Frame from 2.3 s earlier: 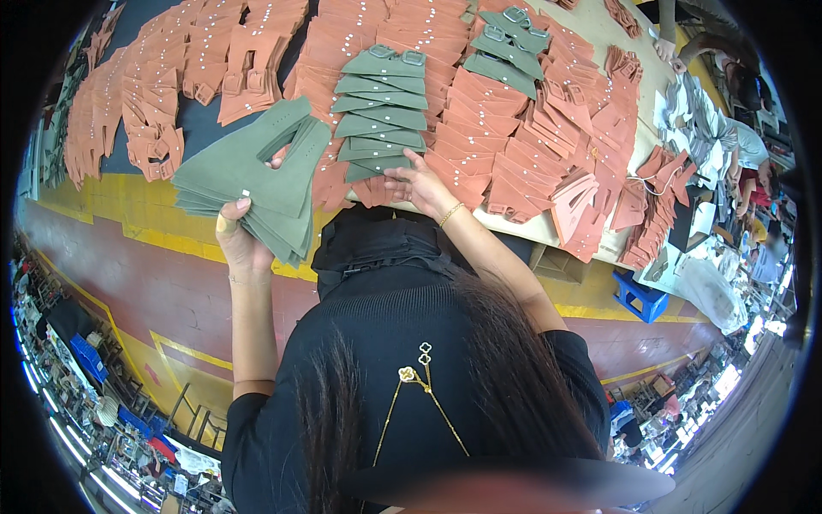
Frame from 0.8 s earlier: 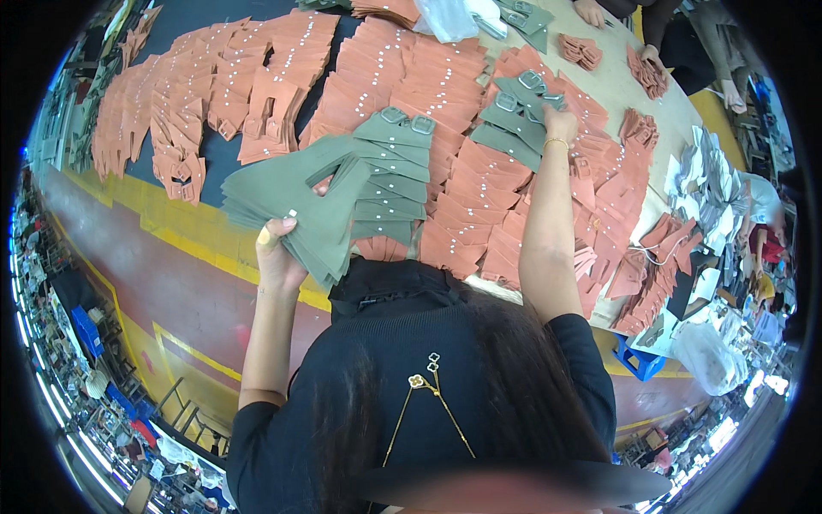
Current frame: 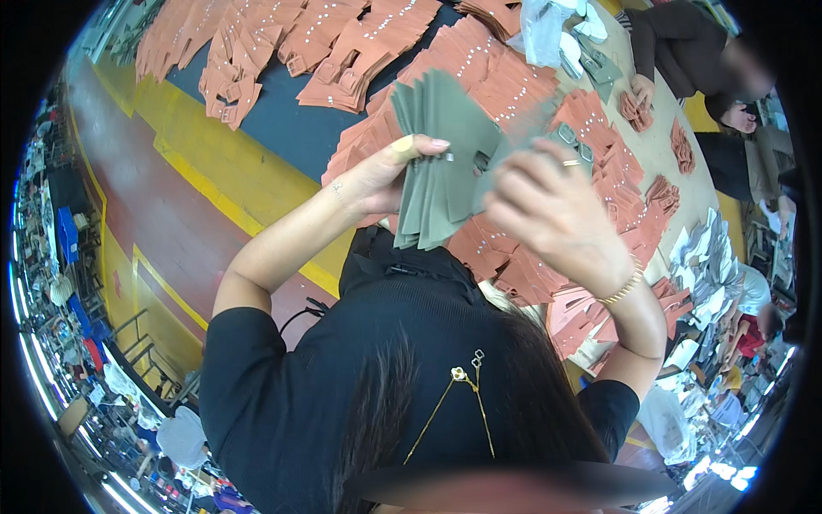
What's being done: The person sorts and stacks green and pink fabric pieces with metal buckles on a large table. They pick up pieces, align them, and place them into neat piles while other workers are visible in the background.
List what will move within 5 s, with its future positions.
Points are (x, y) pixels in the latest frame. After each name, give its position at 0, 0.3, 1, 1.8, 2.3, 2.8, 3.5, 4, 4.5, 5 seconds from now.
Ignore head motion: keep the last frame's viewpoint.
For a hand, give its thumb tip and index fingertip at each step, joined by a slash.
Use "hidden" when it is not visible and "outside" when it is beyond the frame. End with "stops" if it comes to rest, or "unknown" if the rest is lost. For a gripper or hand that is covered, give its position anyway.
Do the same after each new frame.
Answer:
stack of green slotted fabric pieces: (439, 154) (453, 203) (473, 227) (487, 159) (491, 118) (516, 100) (448, 147) (454, 157) (465, 160) (477, 211)
green fabric piece with buckles: (524, 131) (433, 181) (468, 273) (623, 165) (632, 83) (611, 86) stops
green fabric piece with buckles: (572, 148) (572, 148) (572, 148) (572, 148) (572, 148) (572, 148) (572, 148) (566, 153) (613, 157) (531, 162)
left hand: (442, 144)/(468, 147) (468, 167)/(488, 189) (502, 198)/(509, 216) (492, 155)/(505, 177) (484, 107)/(494, 122) (513, 83)/(526, 108) (436, 143)/(463, 136) (437, 166)/(470, 150) (454, 169)/(480, 160) (487, 186)/(489, 204)
right hand: (521, 214)/(513, 202) (491, 237)/(450, 215) (517, 265)/(495, 248) (614, 183)/(613, 166) (632, 88)/(632, 88) (618, 101)/(631, 103) (595, 199)/(592, 191) (571, 168)/(561, 166) (613, 168)/(618, 170) (518, 249)/(521, 242)

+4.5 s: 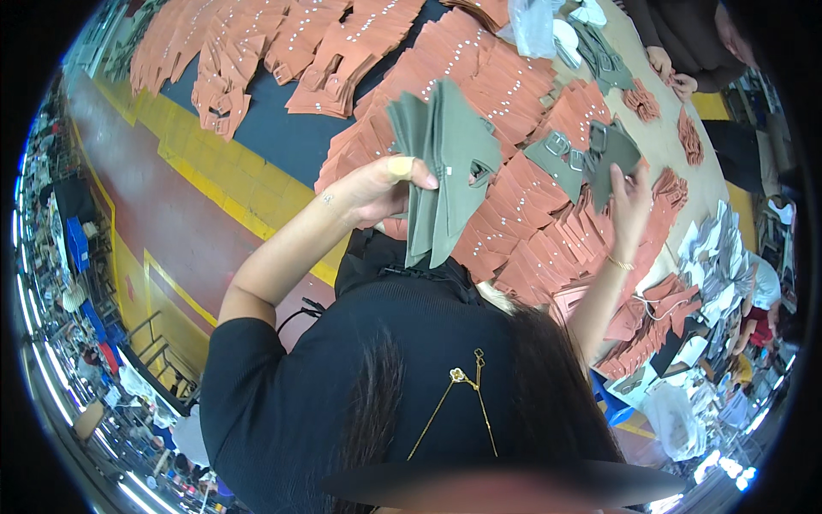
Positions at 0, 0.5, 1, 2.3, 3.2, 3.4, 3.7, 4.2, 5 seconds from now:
stack of green slotted fabric pieces: (444, 170) (456, 225) (467, 197) (509, 95) (332, 141) (314, 152) (301, 158) (309, 151) (325, 147)
green fabric piece with buckles: (610, 157) (492, 187) (564, 198) (619, 80) stops
left hand: (430, 182)/(463, 167) (464, 200)/(469, 217) (458, 190)/(484, 194) (496, 87)/(523, 94) (293, 131)/(346, 107) (270, 148)/(327, 116) (263, 155)/(315, 121) (277, 150)/(329, 120) (302, 145)/(347, 119)
right hand: (613, 166)/(618, 168) (497, 265)/(499, 259) (524, 254)/(515, 242) (628, 106)/(630, 107) (561, 186)/(559, 178) (538, 169)/(537, 160) (512, 159)/(512, 150) (454, 166)/(446, 166) (446, 159)/(435, 155)

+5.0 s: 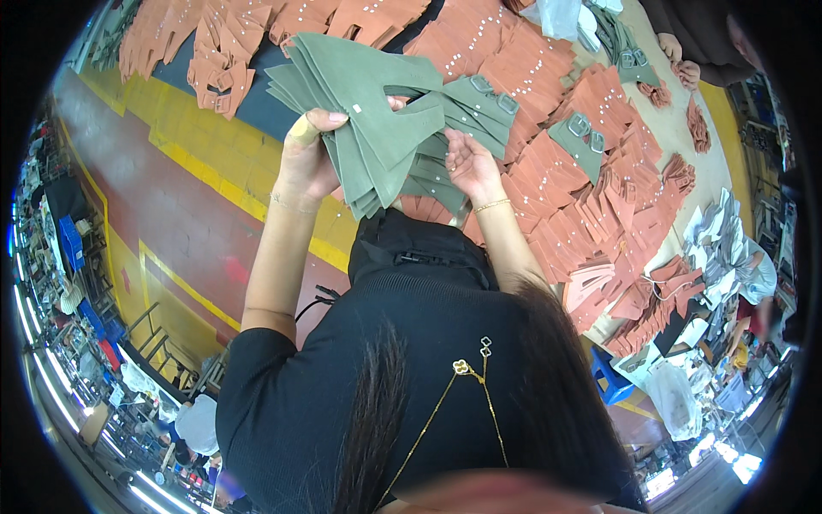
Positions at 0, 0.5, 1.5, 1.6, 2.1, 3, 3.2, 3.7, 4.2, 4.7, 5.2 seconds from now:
stack of green slotted fabric pieces: (362, 118) (366, 111) (442, 150) (439, 163) (466, 120) (468, 47) (449, 49) (382, 104) (337, 142) (331, 162) (347, 173)
green fabric piece with buckles: (473, 131) (471, 124) (473, 251) (468, 251) (609, 142) (645, 76) stops
green fabric piece with buckles: hidden hidden hidden hidden hidden hidden (450, 156) (450, 156) (450, 156) (450, 156) (475, 191)
left hand: (339, 115)/(384, 89) (345, 113)/(388, 94) (438, 136)/(464, 134) (442, 136)/(472, 142) (454, 110)/(485, 105) (456, 35)/(465, 30) (440, 41)/(450, 33) (366, 93)/(398, 67) (325, 155)/(354, 108) (322, 179)/(355, 134) (333, 190)/(373, 146)
right hand: (468, 135)/(456, 131) (472, 124)/(466, 125) (501, 217)/(494, 210) (492, 224)/(486, 217) (628, 163)/(628, 130) (651, 95)/(651, 98) (641, 120)/(635, 111) (546, 164)/(538, 157) (519, 171)/(509, 163) (461, 164)/(450, 164) (479, 189)/(479, 184)

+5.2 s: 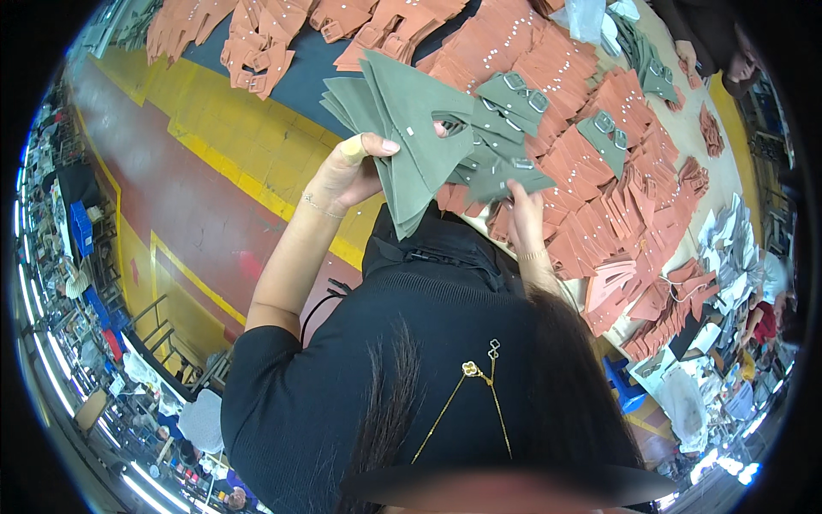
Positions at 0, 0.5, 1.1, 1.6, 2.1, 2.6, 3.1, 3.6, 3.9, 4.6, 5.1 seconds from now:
stack of green slotted fabric pieces: (405, 135) (477, 161) (514, 174) (549, 107) (536, 93) (479, 64) (428, 105) (432, 110) (460, 101) (472, 100) (522, 130)
green fabric piece with buckles: (511, 177) (508, 240) (614, 192) (723, 112) (654, 96) (663, 89) stops
green fabric piece with buckles: (516, 98) (516, 98) (516, 98) (516, 98) (516, 98) (516, 98) (516, 98) (514, 97) (516, 92) (519, 84) (571, 201)
left hand: (393, 147)/(428, 115) (479, 153)/(498, 168) (519, 145)/(540, 166) (544, 87)/(553, 108) (530, 77)/(537, 89) (478, 66)/(489, 56) (429, 111)/(445, 86) (429, 116)/(453, 96) (456, 112)/(478, 88) (461, 107)/(487, 94) (515, 129)/(536, 128)
right hand: (513, 178)/(513, 173) (539, 224)/(529, 212) (583, 235)/(586, 228) (712, 116)/(724, 116) (648, 102)/(647, 103) (608, 134)/(602, 126) (521, 139)/(514, 135) (521, 110)/(522, 111) (522, 103)/(529, 101) (522, 89)/(527, 83) (597, 192)/(590, 187)

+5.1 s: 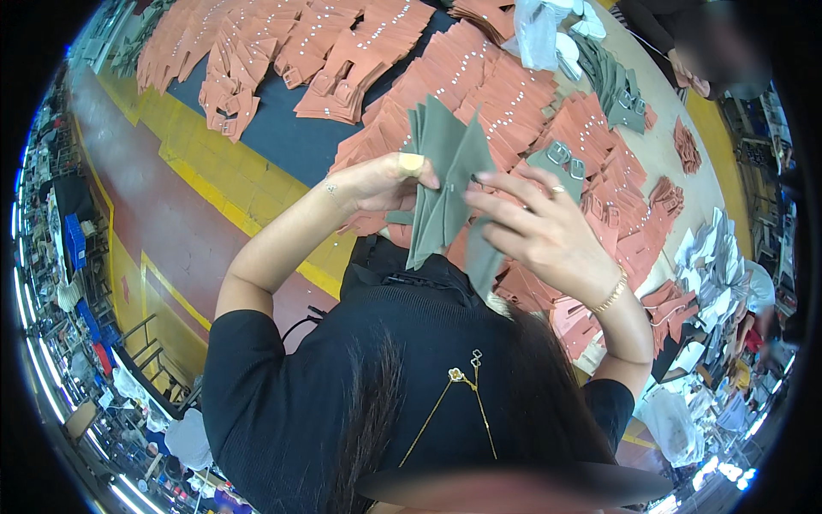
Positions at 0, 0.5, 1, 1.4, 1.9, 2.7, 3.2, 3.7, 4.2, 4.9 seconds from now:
stack of green slotted fabric pieces: (443, 180) (450, 179) (492, 117) (522, 94) (503, 136) (361, 138) (336, 151) (339, 141) (367, 128) (448, 210)
green fabric piece with buckles: (485, 251) (492, 250) (665, 136) (624, 126) (630, 122) stops
green fabric piece with buckles: (446, 159) (446, 159) (446, 159) (446, 159) (446, 159) (446, 159) (446, 159) (438, 156) (474, 172) (466, 276)
left hand: (430, 182)/(463, 174) (440, 170)/(477, 165) (489, 116)/(505, 118) (503, 61)/(536, 98) (487, 99)/(526, 136) (325, 113)/(378, 113) (303, 133)/(351, 127) (307, 122)/(349, 123) (341, 106)/(378, 115) (467, 177)/(480, 191)
right hand: (515, 239)/(507, 235) (517, 241)/(526, 239) (661, 133)/(667, 134) (629, 130)/(642, 149) (644, 120)/(662, 111) (533, 197)/(529, 185) (440, 195)/(431, 194) (434, 155)/(427, 163) (469, 183)/(477, 165) (494, 253)/(497, 251)

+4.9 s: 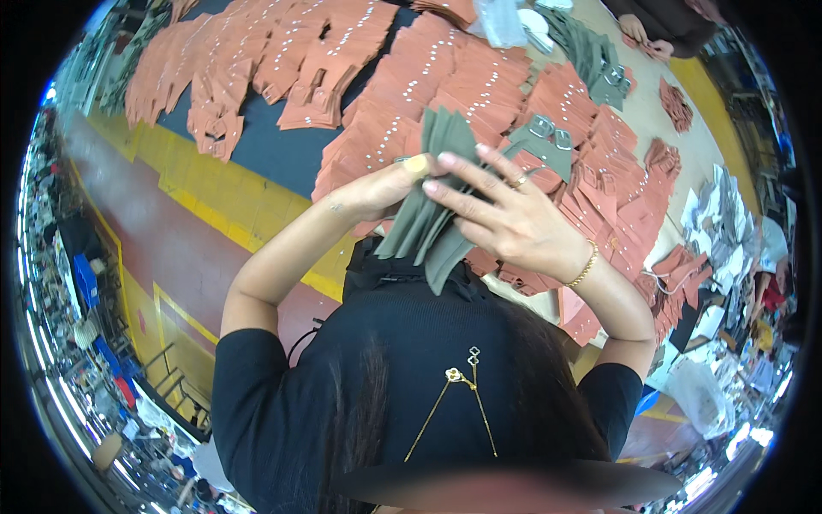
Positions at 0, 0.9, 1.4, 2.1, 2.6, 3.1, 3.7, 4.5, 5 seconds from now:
stack of green slotted fabric pieces: (426, 193) (440, 110) (471, 97) (376, 143) (316, 175) (297, 203) (301, 202) (381, 212) (408, 158)
green fabric piece with buckles: (450, 254) (611, 103) (615, 93) stops
green fabric piece with buckles: (423, 181) (423, 181) (423, 181) (423, 181) (423, 181) (423, 181) (418, 182) (343, 304) (583, 185)
left hand: (438, 157)/(458, 170) (427, 75)/(451, 96) (462, 63)/(490, 89) (328, 119)/(392, 106) (273, 161)/(333, 131) (263, 195)/(308, 165) (272, 190)/(320, 171) (384, 187)/(411, 197) (384, 116)/(425, 130)
right hand: (476, 227)/(477, 224) (614, 103)/(629, 117) (626, 99)/(659, 102) (582, 180)/(592, 172) (453, 215)/(447, 212) (423, 226)/(415, 224) (424, 205)/(425, 205) (434, 259)/(421, 249) (584, 181)/(588, 170)

